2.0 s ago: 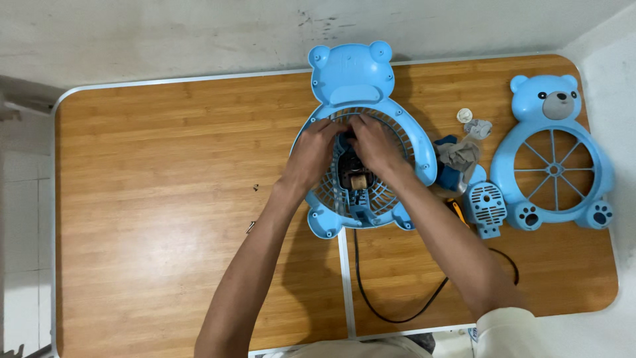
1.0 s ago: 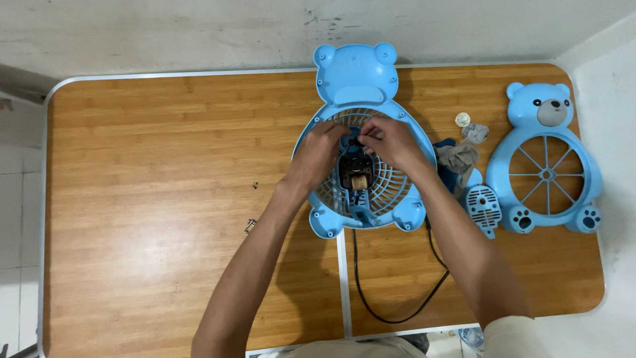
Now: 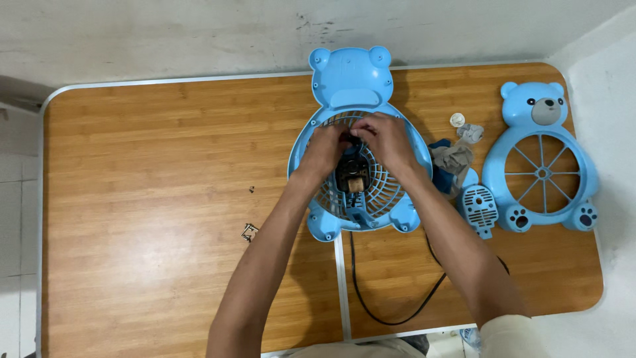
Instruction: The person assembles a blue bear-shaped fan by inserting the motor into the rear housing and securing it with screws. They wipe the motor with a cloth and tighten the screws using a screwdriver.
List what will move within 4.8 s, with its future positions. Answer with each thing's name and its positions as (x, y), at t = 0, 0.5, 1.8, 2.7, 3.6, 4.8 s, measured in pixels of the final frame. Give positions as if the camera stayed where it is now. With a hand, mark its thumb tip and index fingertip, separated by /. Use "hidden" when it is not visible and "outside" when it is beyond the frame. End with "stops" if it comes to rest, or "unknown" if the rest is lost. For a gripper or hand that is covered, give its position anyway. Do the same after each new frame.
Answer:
black power cord: (417, 311) (417, 311) (430, 311) (426, 307) (422, 305) (435, 289)
left hand: (348, 144)/(353, 132) (343, 143)/(343, 136) (351, 199)/(364, 148) (352, 197)/(356, 142) (350, 197)/(360, 143) (351, 191)/(358, 162)
right hand: (356, 133)/(356, 128) (367, 136)/(363, 128) (371, 202)/(375, 197) (356, 199)/(360, 201) (354, 200)/(354, 198) (351, 250)/(360, 250)

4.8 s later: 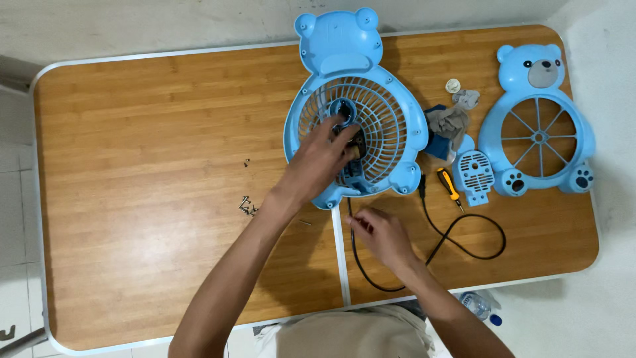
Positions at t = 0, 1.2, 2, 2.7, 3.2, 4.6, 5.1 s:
blue bear-shaped rear fan housing: (352, 113) (352, 113) (356, 109) (348, 106) (351, 101) (350, 101) (345, 101)
black fan motor with copper coil: (351, 145) (351, 144) (351, 144) (351, 144) (351, 138) (349, 129) (345, 130)
black power cord: (432, 255) (426, 269) (431, 268) (432, 261) stops
long metal screw: (306, 223) (251, 171) (259, 175) (259, 175) (259, 175) hidden hidden
left hand: (347, 159)/(352, 127) (249, 184)/(251, 177) (346, 200)/(354, 186) (344, 198)/(355, 181) (344, 175)/(354, 173) (351, 164)/(350, 162) (348, 166)/(348, 166)
right hand: (348, 220)/(358, 219) (353, 216)/(359, 213) (355, 210)/(353, 208) (362, 196)/(359, 191) (361, 197)/(363, 194) (363, 186)/(364, 184) (359, 188)/(361, 186)

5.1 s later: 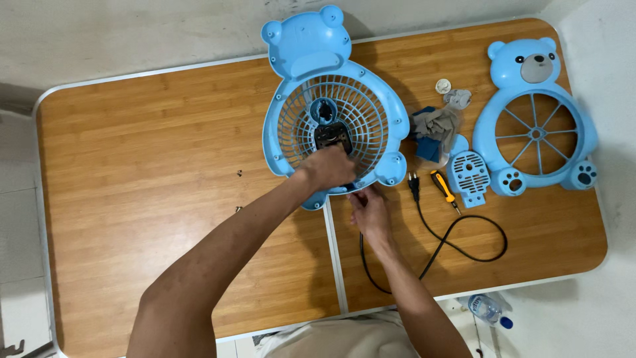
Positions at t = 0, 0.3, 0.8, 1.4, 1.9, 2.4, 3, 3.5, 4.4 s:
left hand: (335, 173)/(335, 173) (337, 171)/(337, 169) (334, 172)/(336, 167) (330, 169)/(328, 169) (327, 175)/(328, 176) (327, 177)/(329, 177) (322, 178)/(325, 174) (324, 179)/(325, 174) (323, 176)/(319, 140)
right hand: (349, 194)/(351, 193) (354, 193)/(354, 193) (374, 183)/(378, 191) (372, 182)/(367, 190) (373, 181)/(386, 194) (341, 117)/(343, 109) (335, 124)/(340, 116) stops

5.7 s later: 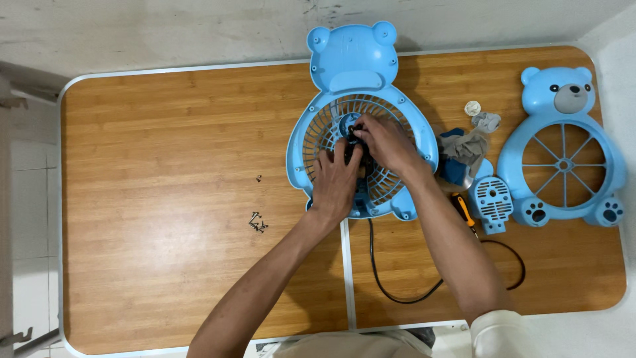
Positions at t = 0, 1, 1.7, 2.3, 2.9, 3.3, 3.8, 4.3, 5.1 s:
left hand: (344, 178)/(358, 144) (347, 178)/(355, 141) (350, 166)/(360, 140) (351, 177)/(362, 144) (350, 168)/(358, 135) (351, 174)/(361, 141) (351, 184)/(358, 141) (348, 168)/(359, 147) (345, 164)/(354, 148)
right hand: (360, 132)/(360, 126) (363, 123)/(362, 114) (358, 127)/(364, 113) (360, 125)/(365, 110) (361, 122)/(361, 110) (364, 119)/(358, 107) (362, 123)/(361, 111) (362, 125)/(361, 116) (360, 123)/(358, 115)

